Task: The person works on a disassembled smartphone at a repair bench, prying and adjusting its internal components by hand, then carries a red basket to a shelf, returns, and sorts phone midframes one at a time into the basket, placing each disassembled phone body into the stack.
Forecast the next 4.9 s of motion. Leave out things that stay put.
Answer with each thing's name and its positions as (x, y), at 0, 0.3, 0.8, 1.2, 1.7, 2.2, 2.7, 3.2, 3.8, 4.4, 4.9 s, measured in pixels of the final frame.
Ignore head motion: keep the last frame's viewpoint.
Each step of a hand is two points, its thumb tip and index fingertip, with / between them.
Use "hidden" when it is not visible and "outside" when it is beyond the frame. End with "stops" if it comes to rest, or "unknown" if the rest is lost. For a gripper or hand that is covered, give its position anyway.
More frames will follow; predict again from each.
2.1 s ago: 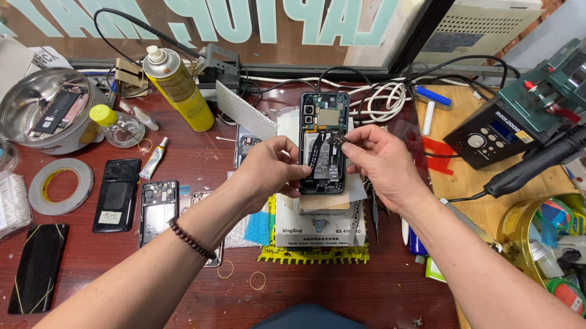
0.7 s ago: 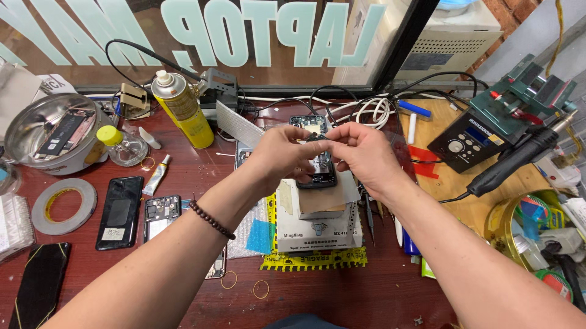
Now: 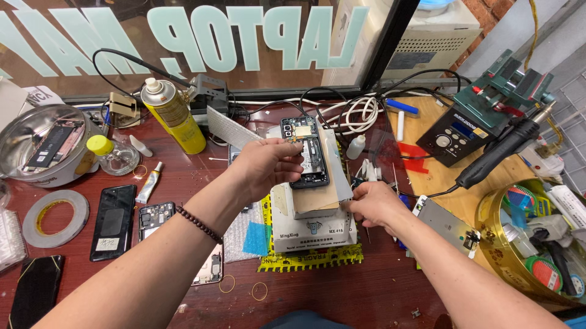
silver metal tweezers: (358, 216) (366, 164) (332, 179) stops
left hand: (299, 146)/(296, 151) (291, 150)/(292, 153) (306, 174)/(302, 172) (306, 175)/(303, 174) (307, 174)/(304, 173) (304, 181)/(311, 178) stops
right hand: (346, 207)/(350, 204) (370, 173)/(361, 162) (340, 182)/(334, 175) (339, 184)/(335, 178) (340, 183)/(336, 180) (338, 179)/(333, 172) (345, 178)/(336, 176) stops

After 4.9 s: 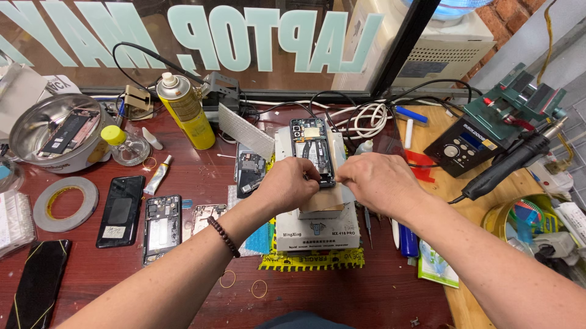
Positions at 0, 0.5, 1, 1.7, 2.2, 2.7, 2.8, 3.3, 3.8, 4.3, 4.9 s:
silver metal tweezers: (335, 179) (333, 178) (330, 175) (331, 175) (332, 175) (333, 175) (335, 176) (346, 163) stops
left hand: (313, 184)/(316, 182) (313, 184)/(316, 182) (313, 185)/(316, 182) (314, 185)/(317, 182) (314, 185)/(317, 180) (313, 185)/(318, 181) (314, 183)/(318, 176) (307, 174)/(308, 176) (317, 183)/(314, 172) (310, 178)/(306, 175) (306, 179)/(297, 180)
right hand: (347, 181)/(341, 180) (347, 181)/(340, 180) (345, 181)/(337, 180) (348, 179)/(338, 178) (343, 179)/(337, 176) (349, 177)/(339, 175) (348, 175)/(342, 172) (336, 174)/(336, 178) (332, 181)/(333, 184) stops

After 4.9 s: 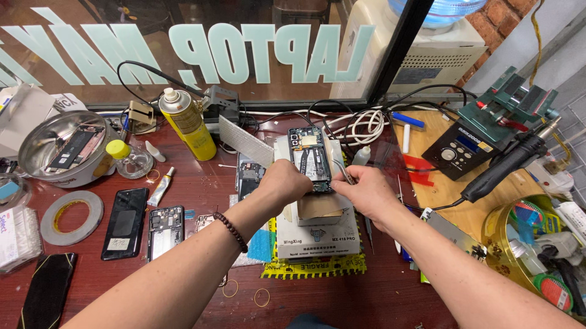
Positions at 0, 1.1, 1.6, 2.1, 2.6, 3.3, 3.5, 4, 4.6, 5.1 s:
silver metal tweezers: (344, 172) (336, 173) (335, 174) (335, 181) (337, 185) (337, 183) (336, 175) (334, 178) (335, 172) (339, 183)
left hand: (307, 186)/(299, 187) (307, 188)/(307, 186) (308, 186)/(302, 186) (309, 183)/(302, 185) (314, 182)/(301, 187) (312, 184)/(299, 185) (312, 184)/(298, 184) (314, 183)/(300, 186) (319, 187)/(299, 188) (309, 197)/(305, 189)

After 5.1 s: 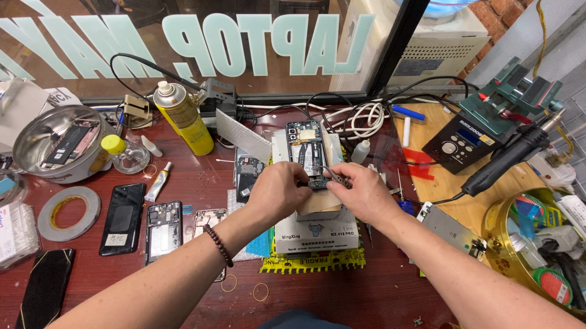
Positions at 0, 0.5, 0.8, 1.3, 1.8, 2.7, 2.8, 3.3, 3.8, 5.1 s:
silver metal tweezers: (338, 177) (337, 176) (336, 173) (337, 177) (340, 173) (338, 172) (336, 170) (334, 165) (334, 171) (337, 173)

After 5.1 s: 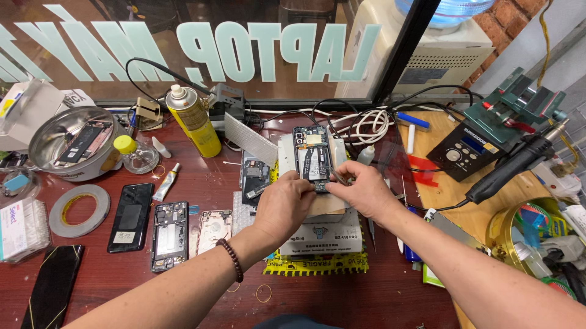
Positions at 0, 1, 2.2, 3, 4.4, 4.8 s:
silver metal tweezers: (341, 177) (341, 172) (341, 171) (353, 165) (374, 225) (370, 255)
left hand: (313, 194)/(311, 192) (310, 196)/(308, 187) (308, 198)/(309, 188) (311, 183)/(277, 164) (326, 168)/(322, 163) (328, 170)/(321, 166)
right hand: (329, 188)/(334, 181) (326, 189)/(333, 184) (323, 188)/(325, 183) (328, 182)/(327, 177) (370, 204)/(370, 207) (367, 240)/(367, 229)

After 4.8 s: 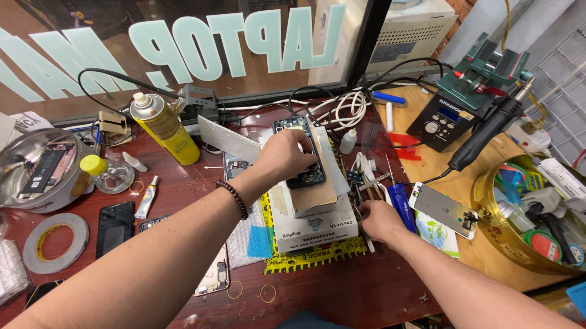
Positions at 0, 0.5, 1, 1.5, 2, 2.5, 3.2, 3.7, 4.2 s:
silver metal tweezers: (367, 238) (370, 225) stops
left hand: (315, 160)/(306, 156) (316, 165)/(304, 154) (317, 160)/(303, 150) (292, 155)/(284, 154) (287, 163)/(277, 162) (286, 164)/(274, 162) (282, 156)/(269, 159) (320, 149)/(322, 146) (312, 147)/(312, 150)
right hand: (362, 222)/(359, 211) (325, 168)/(324, 166) (324, 169)/(322, 166) (339, 163)/(336, 157) (333, 179)/(337, 176) (332, 179)/(334, 179) (337, 187)/(339, 189) (346, 156)/(344, 155) (334, 199)/(334, 190)

